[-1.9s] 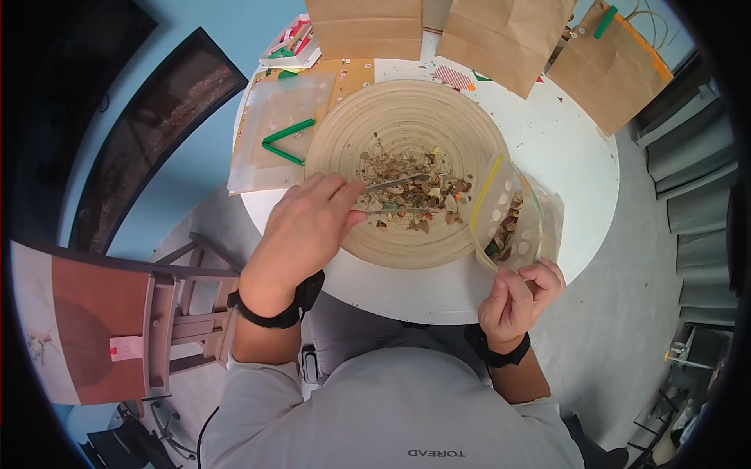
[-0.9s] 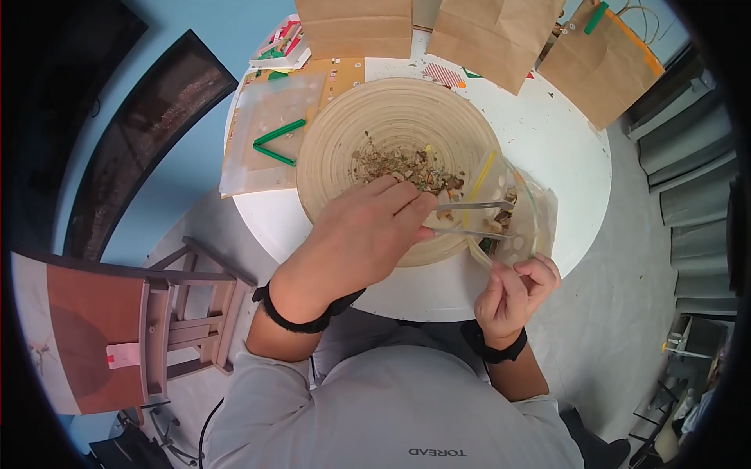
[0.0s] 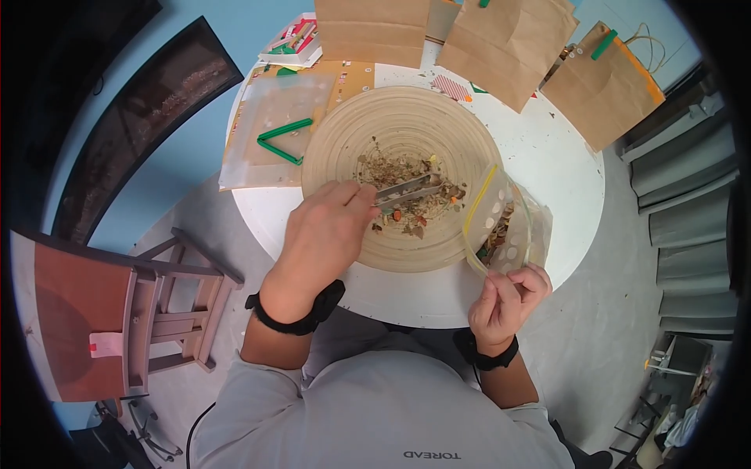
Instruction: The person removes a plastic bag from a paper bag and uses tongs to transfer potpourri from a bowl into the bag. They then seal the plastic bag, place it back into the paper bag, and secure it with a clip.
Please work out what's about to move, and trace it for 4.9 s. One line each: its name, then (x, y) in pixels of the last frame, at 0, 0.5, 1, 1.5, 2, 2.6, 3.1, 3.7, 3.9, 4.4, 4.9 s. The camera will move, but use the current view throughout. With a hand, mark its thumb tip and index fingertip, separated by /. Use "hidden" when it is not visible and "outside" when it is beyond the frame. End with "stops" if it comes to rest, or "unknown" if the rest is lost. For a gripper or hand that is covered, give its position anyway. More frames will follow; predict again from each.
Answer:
metal tongs: (397, 195) (384, 202) (343, 203) (378, 195) (343, 201) (356, 193) (407, 192) (378, 183) (372, 183) (364, 190) (374, 178)
left hand: (372, 214)/(371, 192) (357, 232)/(354, 198) (324, 222)/(320, 200) (347, 216)/(345, 190) (322, 220)/(315, 195) (336, 206)/(332, 193) (382, 220)/(383, 188) (355, 199)/(357, 177) (353, 199)/(353, 178) (345, 204)/(341, 187) (351, 194)/(348, 180)

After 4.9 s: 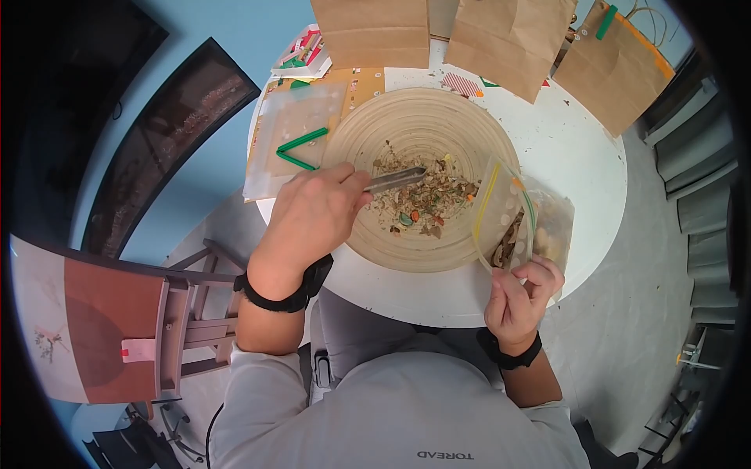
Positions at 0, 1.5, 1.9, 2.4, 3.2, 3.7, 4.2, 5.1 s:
metal tongs: (385, 182) (385, 206) (443, 219) (376, 214) (373, 214) (378, 207) (381, 189) (475, 215)
left hand: (364, 199)/(360, 186) (363, 219)/(366, 199) (414, 233)/(421, 204) (354, 229)/(360, 202) (354, 226)/(355, 205) (359, 222)/(359, 200) (365, 216)/(363, 183) (437, 227)/(446, 196)

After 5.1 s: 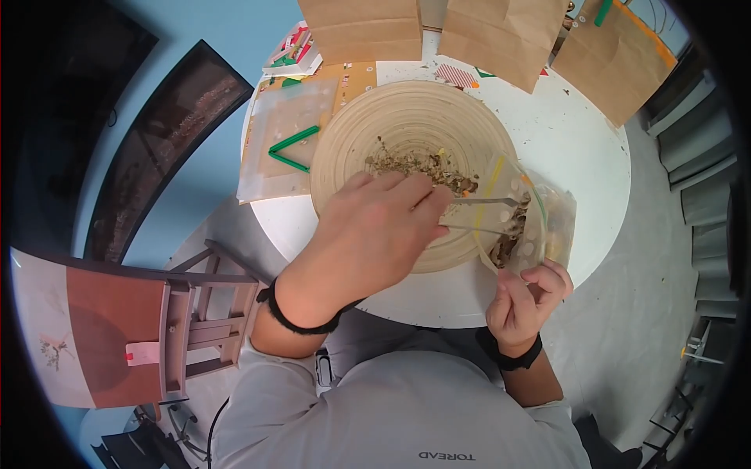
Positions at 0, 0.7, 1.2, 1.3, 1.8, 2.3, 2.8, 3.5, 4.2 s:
metal tongs: (467, 215) (430, 190) (427, 180) (460, 214) (416, 193) (445, 198) (379, 197) (450, 209) (375, 178)
clear zip bag with orange dots: (524, 223) (527, 220) (523, 220) (523, 220) (524, 221) (524, 219) (522, 218) (524, 220) (607, 241)
left hand: (428, 228)/(435, 195) (412, 204)/(399, 193) (404, 207)/(402, 180) (425, 228)/(426, 199) (400, 209)/(387, 199) (421, 222)/(416, 201) (362, 215)/(353, 194) (420, 232)/(421, 203) (366, 204)/(348, 181)
right hand: (503, 282)/(498, 274) (512, 281)/(509, 277) (501, 280)/(497, 272) (501, 279)/(498, 273) (501, 281)/(498, 273) (500, 281)/(495, 273) (500, 280)/(498, 276) (497, 280)/(495, 275) (636, 296)/(635, 286)

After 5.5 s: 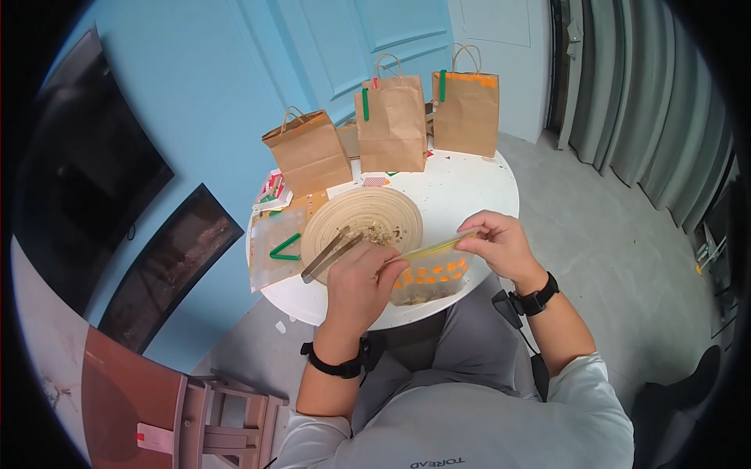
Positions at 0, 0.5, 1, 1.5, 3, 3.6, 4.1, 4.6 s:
clear zip bag with orange dots: (432, 271) (430, 282) (422, 288) (440, 271) (396, 266) (394, 272) stops
left hand: (403, 261)/(394, 255) (402, 281)/(392, 278) (398, 282)/(389, 275) (430, 250)/(424, 244) (383, 262)/(374, 257) stops
right hand: (455, 243)/(455, 234) (456, 251)/(455, 245) (450, 264)/(452, 231) (446, 239)/(442, 213) (407, 243)/(406, 238) (400, 250)/(397, 247) (389, 256)/(389, 252) (388, 254)/(387, 251)

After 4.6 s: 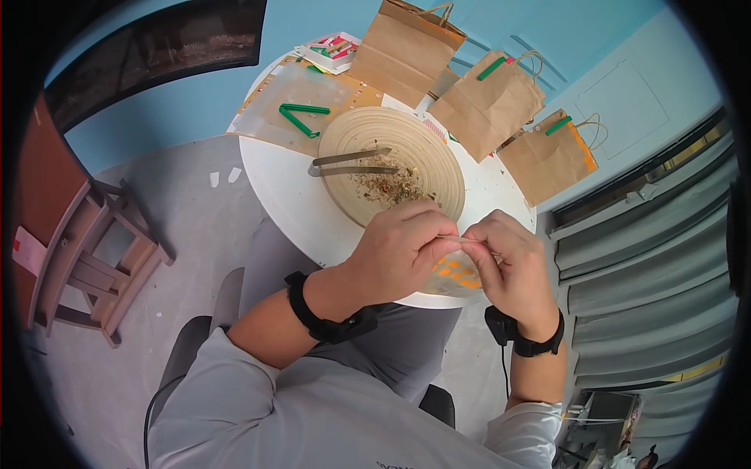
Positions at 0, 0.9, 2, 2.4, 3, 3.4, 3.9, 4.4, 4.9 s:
clear zip bag with orange dots: (455, 272) (465, 276) (455, 268) (453, 261) (427, 262) (420, 253) (416, 267) (514, 301) (471, 313)
brown paper bag without clip: (404, 53) (404, 53) (404, 53) (404, 53) (404, 53) (405, 52) (501, 52) (526, 223) (497, 240)
left hand: (454, 242)/(448, 235) (457, 256)/(454, 247) (441, 243)/(433, 234) (437, 235)/(432, 226) (397, 254)/(409, 240) (393, 249)/(405, 232) (390, 262)/(405, 248) (498, 289)/(513, 280) (466, 301)/(480, 289)
right hand: (468, 244)/(474, 243) (483, 259)/(486, 258) (510, 264)/(510, 263) (512, 259)/(510, 255) (490, 105)/(493, 76) (452, 39)/(450, 31) (569, 69)/(569, 60) (552, 278)/(569, 259) (523, 319)/(535, 303)

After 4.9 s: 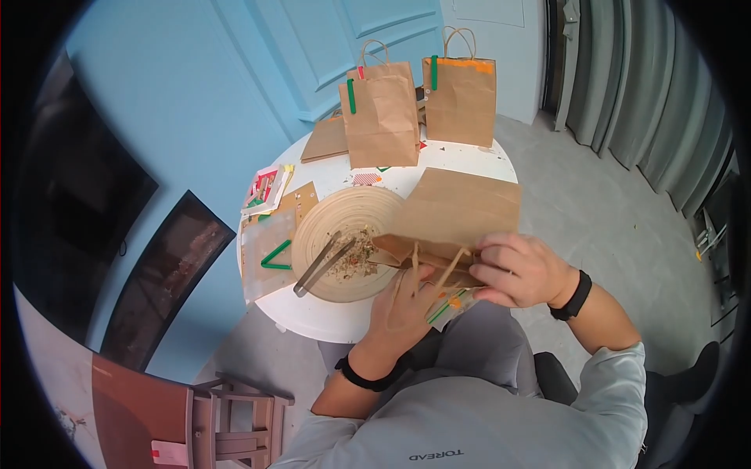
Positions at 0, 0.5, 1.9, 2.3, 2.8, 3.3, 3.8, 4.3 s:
clear zip bag with orange dots: (448, 307) (451, 326) (451, 362) (322, 361) (324, 304) (451, 306) (455, 293) (470, 257)
brown paper bag without clip: (452, 223) (456, 240) (462, 259) (445, 264) (450, 265) (448, 254) (450, 252) (454, 249)
left hand: (439, 301)/(437, 286) (435, 318)/(436, 308) (427, 365)/(427, 352) (265, 355)/(268, 343) (271, 335)/(267, 322) (431, 327)/(427, 324) (429, 305)/(436, 299) (442, 286)/(454, 264)
right hand: (481, 285)/(477, 267) (470, 287)/(475, 279) (474, 205)/(458, 230) (467, 240)/(448, 245) (457, 223)/(442, 231) (455, 240)/(441, 255) (471, 229)/(447, 247) (488, 212)/(459, 235)

